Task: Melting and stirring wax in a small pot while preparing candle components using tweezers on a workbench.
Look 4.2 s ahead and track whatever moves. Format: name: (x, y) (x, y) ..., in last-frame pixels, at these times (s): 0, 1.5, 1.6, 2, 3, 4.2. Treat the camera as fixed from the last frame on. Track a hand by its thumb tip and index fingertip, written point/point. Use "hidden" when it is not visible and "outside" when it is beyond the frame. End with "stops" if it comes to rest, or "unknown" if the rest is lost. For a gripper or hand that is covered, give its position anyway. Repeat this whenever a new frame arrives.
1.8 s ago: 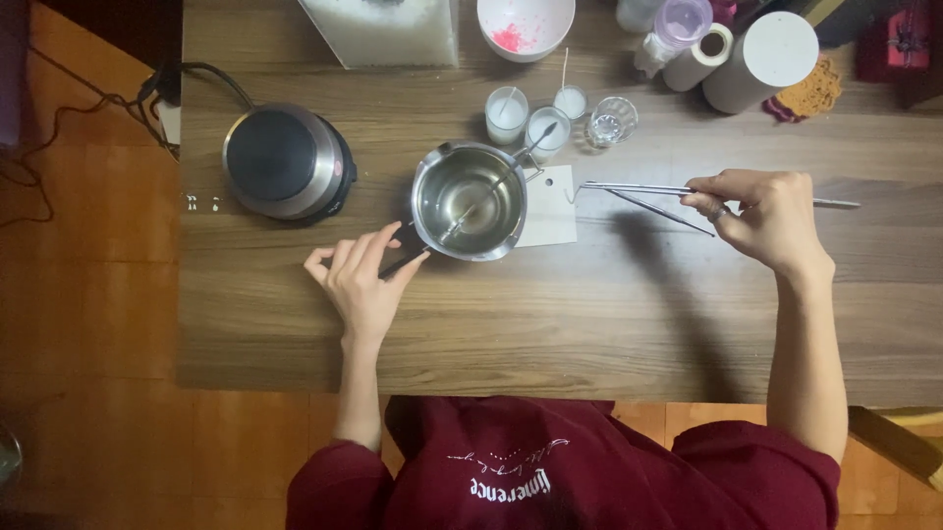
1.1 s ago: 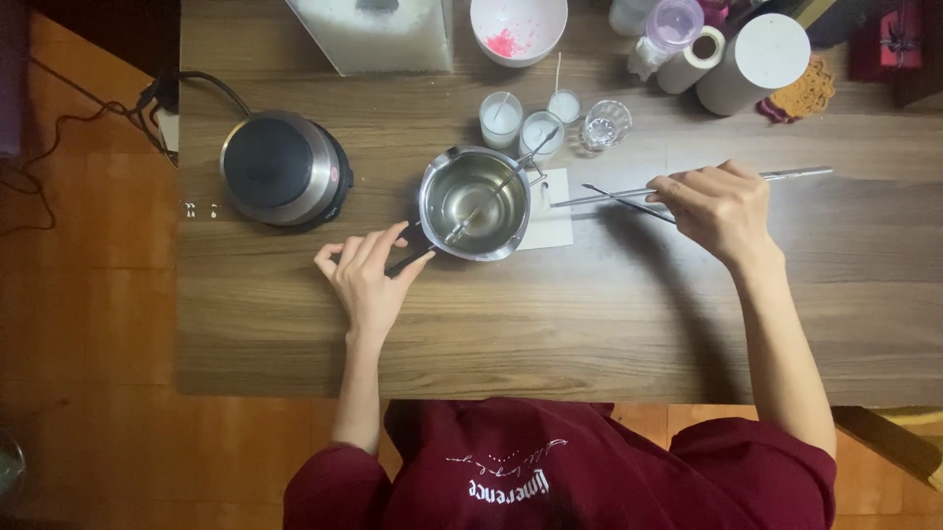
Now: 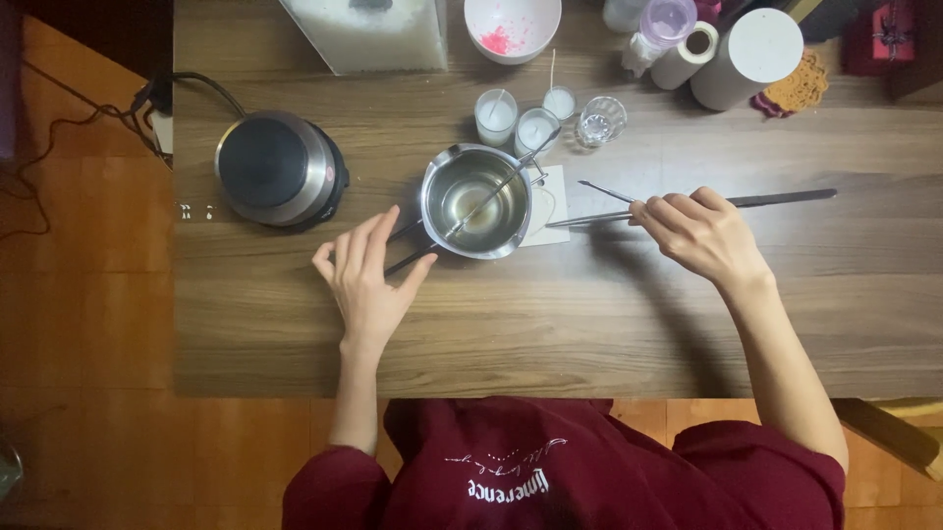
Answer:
long metal tweezers: (693, 208) (689, 207) (684, 207) (689, 204) (683, 198) (681, 182)
left hand: (435, 254)/(398, 213) (545, 403)/(551, 380) (554, 382)/(559, 354) (544, 310)/(535, 255) (535, 290)/(523, 236) (540, 291)/(524, 240)
right hand: (653, 205)/(644, 210) (643, 208)/(640, 202) (645, 211)/(639, 202) (636, 227)/(638, 210) (636, 223)/(636, 200) (635, 178)/(625, 179)

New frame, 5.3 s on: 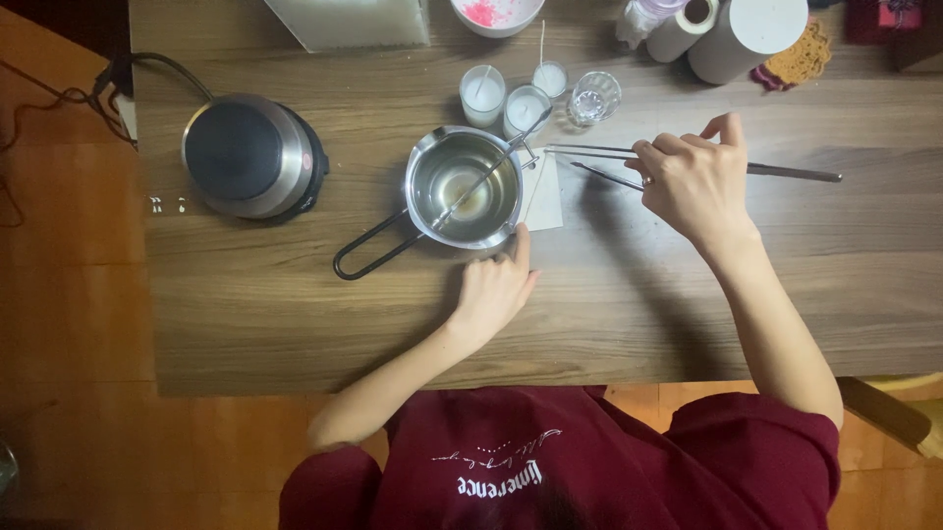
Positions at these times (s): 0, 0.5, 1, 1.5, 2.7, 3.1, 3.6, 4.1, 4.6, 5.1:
long metal tweezers: (693, 162) (698, 165) (697, 160) (694, 156) (696, 121) (692, 113) (691, 112) (707, 110) (704, 123) (706, 137)
left hand: (535, 280)/(519, 228) (534, 281)/(519, 229) (546, 296)/(520, 229) (550, 305)/(519, 231) (556, 295)/(516, 227) (555, 294)/(517, 226) (554, 294)/(517, 227) (554, 286)/(521, 232) stops
right hand: (639, 156)/(641, 153) (646, 164)/(649, 153) (645, 160)/(650, 149) (648, 151)/(660, 164) (640, 132)/(639, 141) (642, 124)/(641, 130) (655, 118)/(638, 134) (657, 118)/(647, 124) (642, 123)/(649, 138) (679, 137)/(640, 145)

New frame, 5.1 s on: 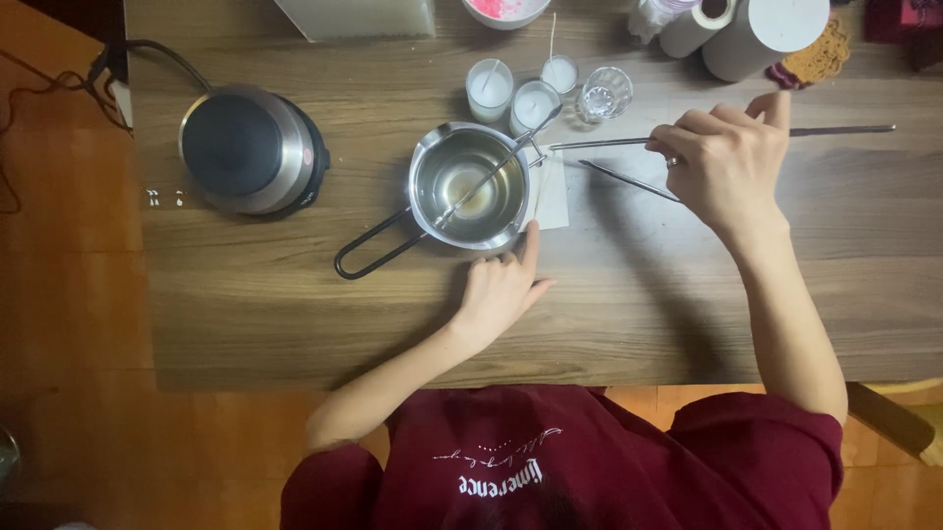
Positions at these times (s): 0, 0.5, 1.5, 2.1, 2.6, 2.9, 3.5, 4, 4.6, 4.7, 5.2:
long metal tweezers: (721, 137) (706, 148) (687, 164) (685, 161) (684, 163) (687, 165) (690, 170) (682, 180) (681, 172) stops
right hand: (693, 137)/(652, 144) (657, 135)/(654, 153) (652, 162)/(651, 154) (651, 160)/(651, 151) (652, 160)/(651, 154) (651, 159)/(651, 157) (676, 168)/(653, 163) (669, 180)/(652, 178) (653, 164)/(647, 162) (657, 162)/(651, 158) (652, 174)/(641, 159)

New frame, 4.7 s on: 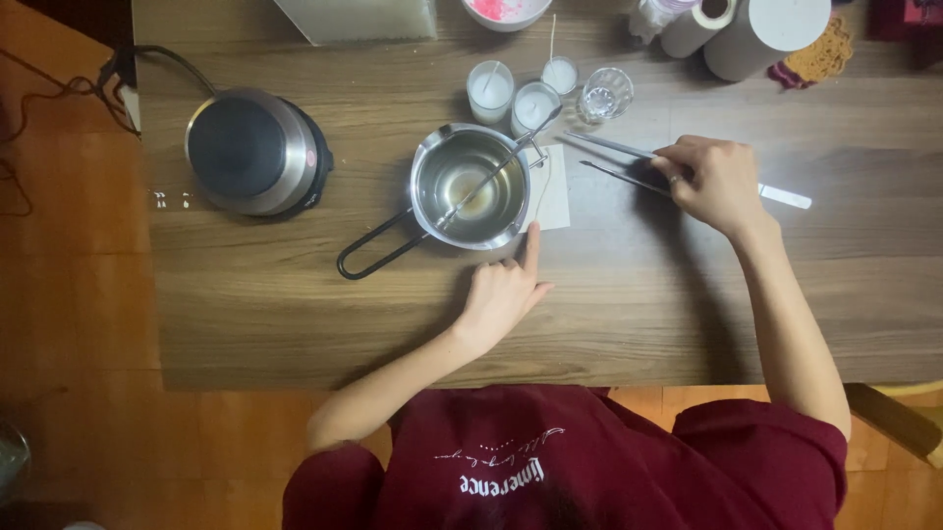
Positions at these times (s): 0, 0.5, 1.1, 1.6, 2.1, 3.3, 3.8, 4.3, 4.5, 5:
long metal tweezers: (687, 168) (683, 168) (677, 169) (675, 171) (674, 172) (671, 204) (648, 243) (652, 247) stops
right hand: (658, 162)/(652, 158) (652, 174)/(642, 159) (651, 170)/(642, 163) (651, 169)/(646, 164) (652, 172)/(646, 166) (634, 198)/(635, 201) (620, 240)/(623, 246) (622, 243)/(625, 245) stops

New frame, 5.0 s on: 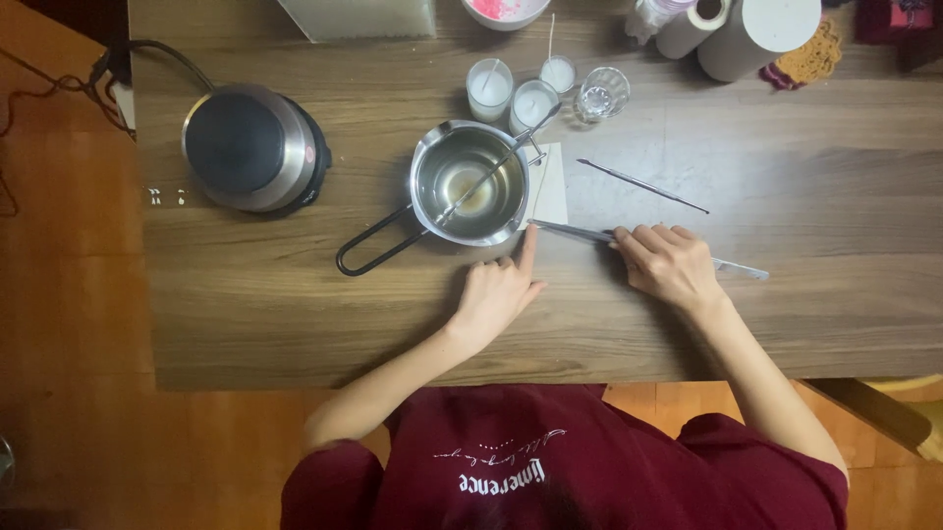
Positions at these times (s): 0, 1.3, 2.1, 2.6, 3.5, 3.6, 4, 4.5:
long metal tweezers: (650, 247) (704, 252) (666, 253) (667, 250) (675, 264) (680, 259) (680, 252) (696, 224)
left hand: (540, 291)/(530, 229) (550, 286)/(560, 284) (504, 275)/(513, 261) (499, 271)/(507, 265) (485, 254)/(488, 275) (497, 244)/(495, 264) outside outside/(505, 4)
right hand: (625, 239)/(621, 239) (694, 241)/(681, 236) (652, 243)/(642, 235) (654, 234)/(637, 238) (667, 249)/(642, 249) (668, 249)/(647, 243) (647, 249)/(652, 233) (672, 217)/(668, 200)

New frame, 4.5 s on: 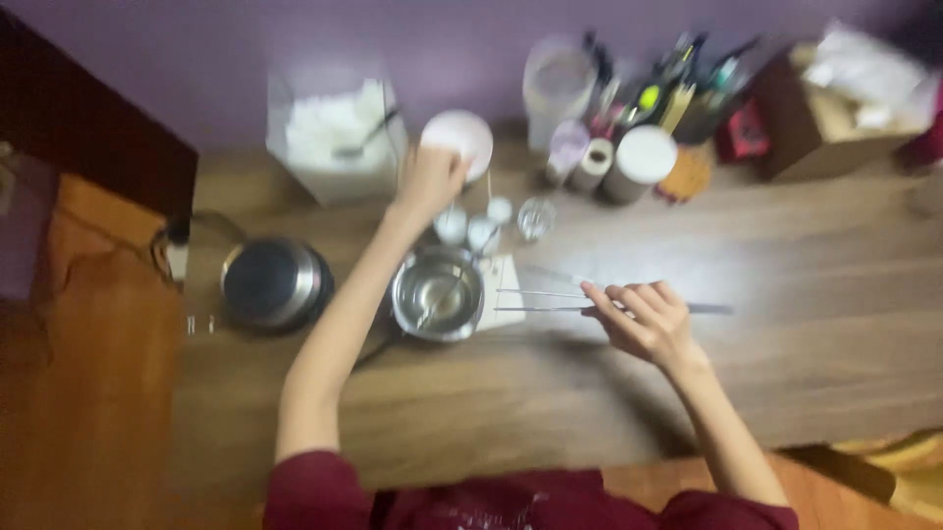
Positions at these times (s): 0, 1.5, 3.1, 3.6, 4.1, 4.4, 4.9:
long metal tweezers: (614, 305) (594, 286) hidden hidden hidden hidden hidden
metal stirring spoon: (446, 289) (446, 289) (446, 289) (446, 289) (446, 289) (446, 289) (469, 282)
left hand: (471, 158)/(462, 169) (474, 219)/(474, 227) (437, 347)/(431, 361) (444, 345)/(450, 342) (434, 349)/(421, 372) (395, 311)/(407, 303) (390, 316)/(394, 311)
right hand: (596, 301)/(590, 289) (574, 292)/(567, 269) unknown

